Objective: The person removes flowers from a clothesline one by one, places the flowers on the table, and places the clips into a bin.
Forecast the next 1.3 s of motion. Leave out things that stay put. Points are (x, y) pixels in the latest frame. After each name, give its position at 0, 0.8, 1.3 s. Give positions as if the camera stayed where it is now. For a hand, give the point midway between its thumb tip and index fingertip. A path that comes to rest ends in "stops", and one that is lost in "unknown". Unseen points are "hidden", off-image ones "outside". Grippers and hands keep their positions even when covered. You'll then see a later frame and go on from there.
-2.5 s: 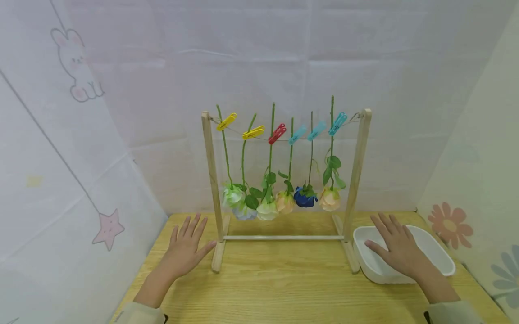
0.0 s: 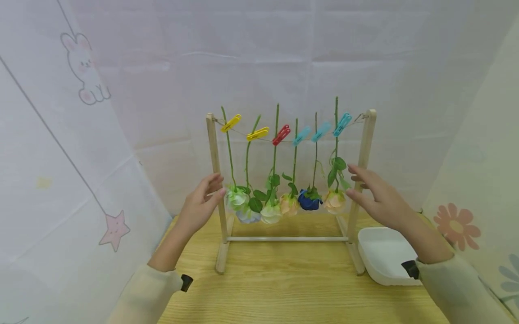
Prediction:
left hand: (216, 181) (221, 163) (227, 160)
right hand: (341, 178) (307, 153) (274, 136)

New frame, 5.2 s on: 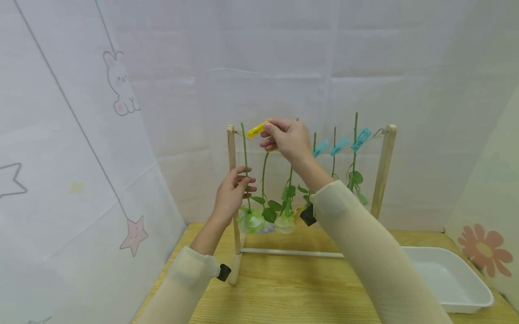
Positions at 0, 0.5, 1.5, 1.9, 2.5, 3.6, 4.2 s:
pale green rose: (248, 200) (250, 201) (256, 215) (258, 227) (258, 235) (255, 243) (253, 253)
yellow clothespin: (257, 130) (265, 134) (278, 160) (287, 178) (303, 194) (337, 217) (351, 226)
left hand: (243, 173) (245, 176) (250, 188) (253, 200) (259, 216) (271, 240) (279, 252)
right hand: (257, 123) (266, 128) (278, 158) (288, 175) (302, 195) (337, 219) (350, 228)

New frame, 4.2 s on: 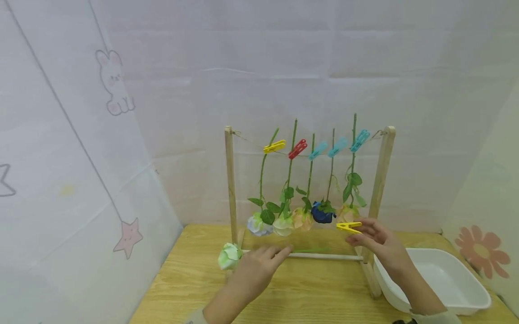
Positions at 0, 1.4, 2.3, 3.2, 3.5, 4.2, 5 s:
pale green rose: (251, 255) (258, 266) (260, 262) (264, 268) (264, 269) stops
yellow clothespin: (349, 227) (390, 245) (405, 250) (406, 254) (407, 256) (411, 260) (407, 264)
left hand: (277, 253) (289, 270) (292, 270) (295, 275) (295, 276) (293, 279) (293, 280)
right hand: (348, 229) (390, 248) (408, 253) (408, 256) (409, 258) (413, 260) (406, 263)

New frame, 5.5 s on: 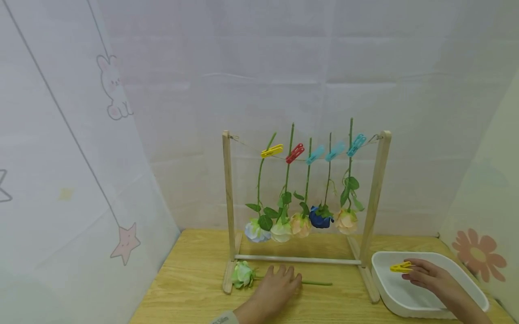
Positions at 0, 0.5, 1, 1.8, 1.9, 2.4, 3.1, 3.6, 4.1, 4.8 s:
left hand: (289, 286) (287, 280) (281, 266) (266, 237) (263, 233) (256, 220) (249, 204) (248, 189) (248, 176) (253, 170)
right hand: (399, 267) (396, 268) (392, 268) (397, 264) (397, 262) (397, 249) (379, 230) (365, 217) (340, 198) (303, 166)

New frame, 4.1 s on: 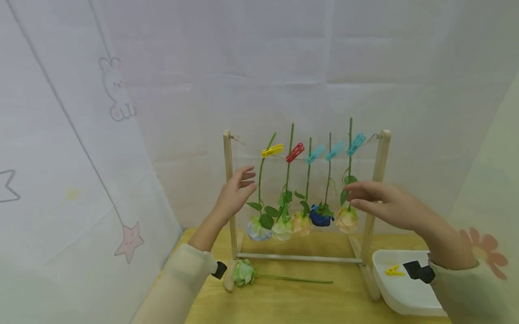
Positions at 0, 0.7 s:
right hand: (339, 196) (303, 165)

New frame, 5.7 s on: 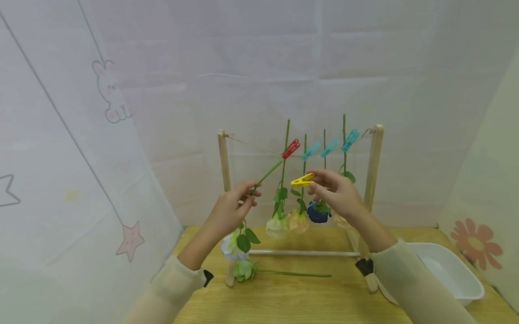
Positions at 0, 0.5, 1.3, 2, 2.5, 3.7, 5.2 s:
light blue rose with leaves: (244, 216) (245, 226) (257, 228) (242, 254) (243, 268) (251, 283) (258, 282)
yellow clothespin: (302, 181) (311, 188) (325, 201) (339, 218) (355, 227) (388, 238) (400, 242)
left hand: (250, 191) (254, 202) (267, 224) (274, 244) (280, 256) (306, 287) (309, 289)
right hand: (302, 179) (311, 186) (327, 199) (341, 216) (357, 225) (390, 238) (402, 242)

